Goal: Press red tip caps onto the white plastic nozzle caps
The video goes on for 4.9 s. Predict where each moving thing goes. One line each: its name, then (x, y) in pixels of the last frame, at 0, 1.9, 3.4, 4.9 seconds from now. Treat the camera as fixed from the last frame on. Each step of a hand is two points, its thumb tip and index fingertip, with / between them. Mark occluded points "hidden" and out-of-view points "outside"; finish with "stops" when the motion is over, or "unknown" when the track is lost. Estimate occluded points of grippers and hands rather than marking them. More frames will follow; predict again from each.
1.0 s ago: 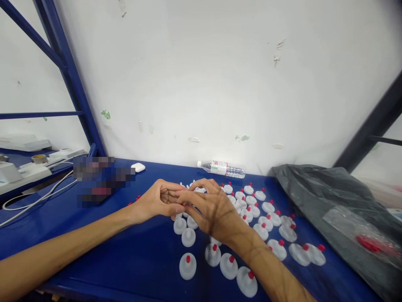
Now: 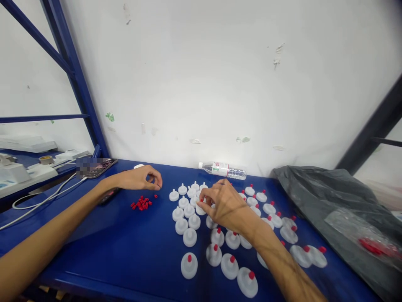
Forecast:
white plastic nozzle cap: hidden (200, 200) (198, 217) (195, 221)
white plastic nozzle cap: (190, 237) (190, 237) (190, 237) (198, 199)
red tip cap: hidden (190, 201) (194, 209) (196, 214)
left hand: (161, 189)/(157, 186) (190, 202)/(191, 202) (155, 199)/(152, 197) (183, 199)/(191, 197)
right hand: (198, 202)/(202, 205) (194, 200)/(191, 201) (192, 213)/(196, 214) (196, 197)/(193, 197)

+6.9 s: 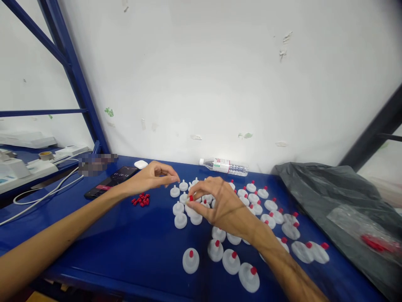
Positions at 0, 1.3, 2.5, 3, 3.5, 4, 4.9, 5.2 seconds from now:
white plastic nozzle cap: (199, 200) (190, 233) stops
white plastic nozzle cap: (175, 191) (195, 190) (195, 192) (189, 191) (186, 192) (179, 174) (170, 180) (172, 187)
red tip cap: (192, 198) (190, 226) stops
right hand: (187, 205)/(189, 200) (194, 192)/(191, 184) (193, 195)/(190, 186) (189, 198)/(186, 186) (187, 197)/(185, 187) (198, 186)/(192, 179) (203, 188)/(198, 186) (200, 192)/(197, 196)

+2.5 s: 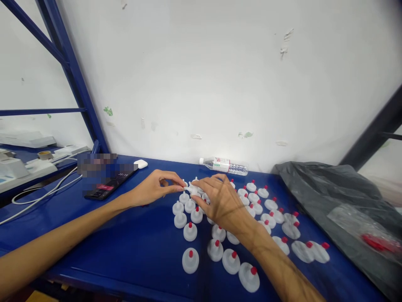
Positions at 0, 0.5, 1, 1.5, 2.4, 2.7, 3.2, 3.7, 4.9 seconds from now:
white plastic nozzle cap: (194, 191) (188, 191) (186, 192) (179, 174) (169, 179) (172, 187) stops
white plastic nozzle cap: hidden hidden hidden hidden hidden hidden hidden (202, 188) (192, 196)
red tip cap: (185, 186) (182, 188) (179, 191) hidden hidden hidden (171, 183) stops
left hand: (185, 188)/(185, 189) (184, 190)/(193, 180) (180, 189)/(194, 180) (179, 173)/(184, 170) (176, 177)/(174, 176) (177, 183)/(174, 183) (148, 187)/(145, 186) (155, 186)/(152, 187) (186, 190)/(193, 177)
right hand: (193, 194)/(190, 185) (189, 197)/(185, 185) (186, 197)/(184, 186) (197, 185)/(191, 178) (202, 187)/(197, 186) (200, 192)/(196, 195) (199, 187)/(197, 185) (200, 188)/(198, 185) (187, 195)/(184, 192)

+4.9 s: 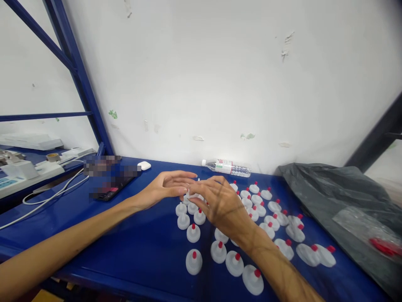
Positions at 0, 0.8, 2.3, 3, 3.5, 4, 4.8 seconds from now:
white plastic nozzle cap: (195, 197) (202, 187) hidden hidden hidden hidden hidden
white plastic nozzle cap: hidden hidden hidden (195, 180) (194, 183) (193, 181) (188, 188)
red tip cap: hidden hidden hidden (182, 178) (184, 179) (187, 181) (200, 175)
left hand: (189, 191)/(196, 179) (183, 177)/(187, 178) (163, 186)/(161, 187) (182, 177)/(181, 177) (185, 181)/(183, 182) (185, 181)/(184, 181) (185, 190)/(191, 188)
right hand: (190, 197)/(188, 193) (198, 186)/(196, 186) (205, 181)/(207, 183) (204, 183)/(190, 183) (193, 186)/(188, 185) (193, 184)/(183, 175) (182, 191)/(171, 182)

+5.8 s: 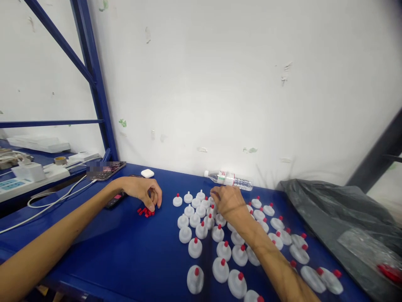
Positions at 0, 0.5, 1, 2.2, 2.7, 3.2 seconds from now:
white plastic nozzle cap: hidden hidden (200, 194) (183, 185) (179, 186) (175, 188)
red tip cap: hidden (168, 225) (152, 247) stops
left hand: (154, 211)/(157, 209) (164, 209)/(163, 207) (181, 186)/(178, 186) (182, 188)/(185, 185) unknown
right hand: (208, 194)/(212, 192) (200, 196)/(196, 199) (200, 197)/(194, 193) (197, 197)/(186, 197) (205, 193)/(196, 190) (201, 202)/(202, 205)

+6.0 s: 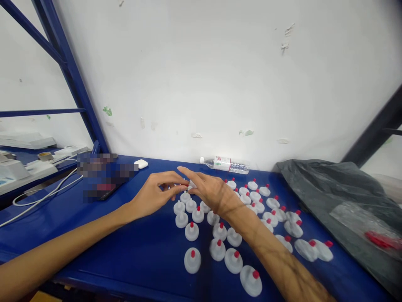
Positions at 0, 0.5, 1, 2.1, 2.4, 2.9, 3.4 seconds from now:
white plastic nozzle cap: (192, 186) (181, 190) hidden (197, 194) (196, 195) hidden hidden
white plastic nozzle cap: hidden hidden hidden (191, 206) (191, 206) (191, 206) (191, 190)
left hand: (189, 188)/(187, 188) (182, 197)/(187, 193) (184, 195)/(181, 200) (146, 208)/(148, 202) (152, 204)/(149, 201) (177, 178)/(173, 181) (185, 184)/(186, 188)
right hand: (190, 188)/(177, 169) (175, 197)/(168, 179) (174, 196)/(169, 185) (196, 188)/(194, 189) (198, 190)/(196, 191) (191, 201)/(194, 196) (191, 190)/(190, 188)

